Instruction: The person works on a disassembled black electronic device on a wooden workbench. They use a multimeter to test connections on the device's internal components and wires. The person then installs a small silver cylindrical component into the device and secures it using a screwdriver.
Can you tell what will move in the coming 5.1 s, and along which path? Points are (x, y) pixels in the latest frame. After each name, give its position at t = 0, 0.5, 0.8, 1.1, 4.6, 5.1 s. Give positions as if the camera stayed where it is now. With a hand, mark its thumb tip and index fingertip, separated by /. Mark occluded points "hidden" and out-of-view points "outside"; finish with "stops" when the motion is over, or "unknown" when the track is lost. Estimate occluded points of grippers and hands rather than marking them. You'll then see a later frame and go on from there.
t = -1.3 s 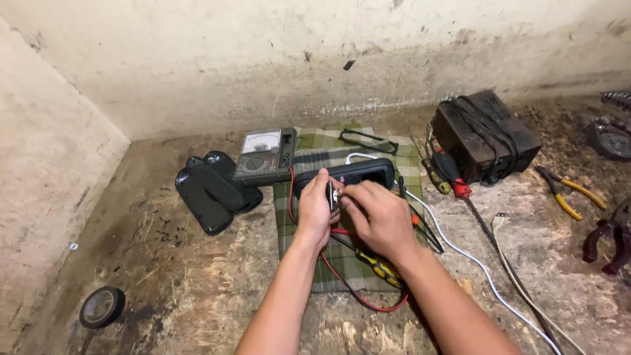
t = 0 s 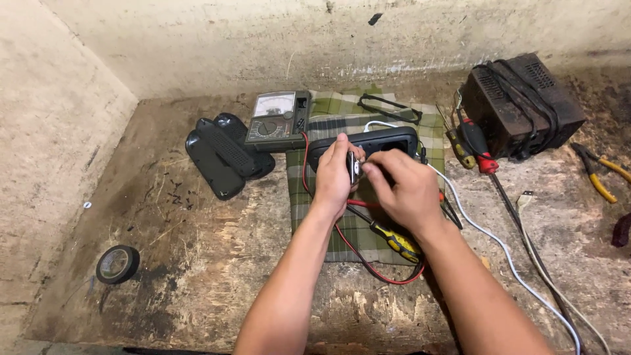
left hand: (340, 133)/(360, 156) (342, 134)/(360, 158) (342, 135)/(360, 159) (344, 136)/(360, 156) (361, 151)/(357, 165) (351, 136)/(357, 145)
right hand: (368, 165)/(367, 161) (369, 165)/(368, 161) (370, 164)/(370, 160) (367, 166)/(368, 161) (366, 167)/(381, 166) (379, 166)/(378, 159)

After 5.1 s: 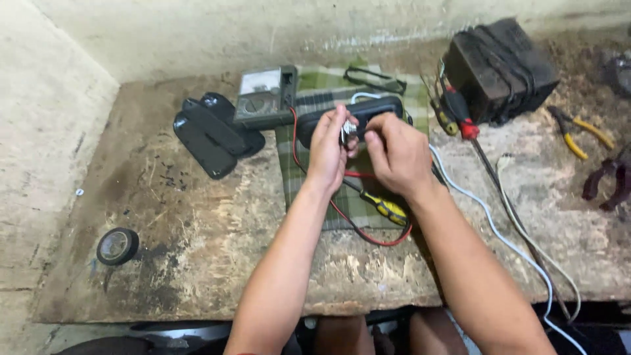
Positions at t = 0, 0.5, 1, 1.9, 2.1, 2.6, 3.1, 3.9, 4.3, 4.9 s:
small silver and black speaker driver: (348, 131) (346, 134) (350, 134) (349, 136) (346, 131) (346, 126) (337, 124) stops
left hand: (340, 106)/(347, 116) (325, 105)/(348, 122) (334, 109)/(353, 125) (332, 107)/(352, 123) (334, 106)/(348, 118) (337, 113)/(338, 107) (312, 106)/(330, 111) stops
right hand: (369, 133)/(367, 127) (365, 127)/(363, 123) (369, 122)/(369, 116) (363, 128)/(362, 123) (371, 124)/(368, 119) (360, 129)/(358, 122) (354, 131)/(352, 126) stops

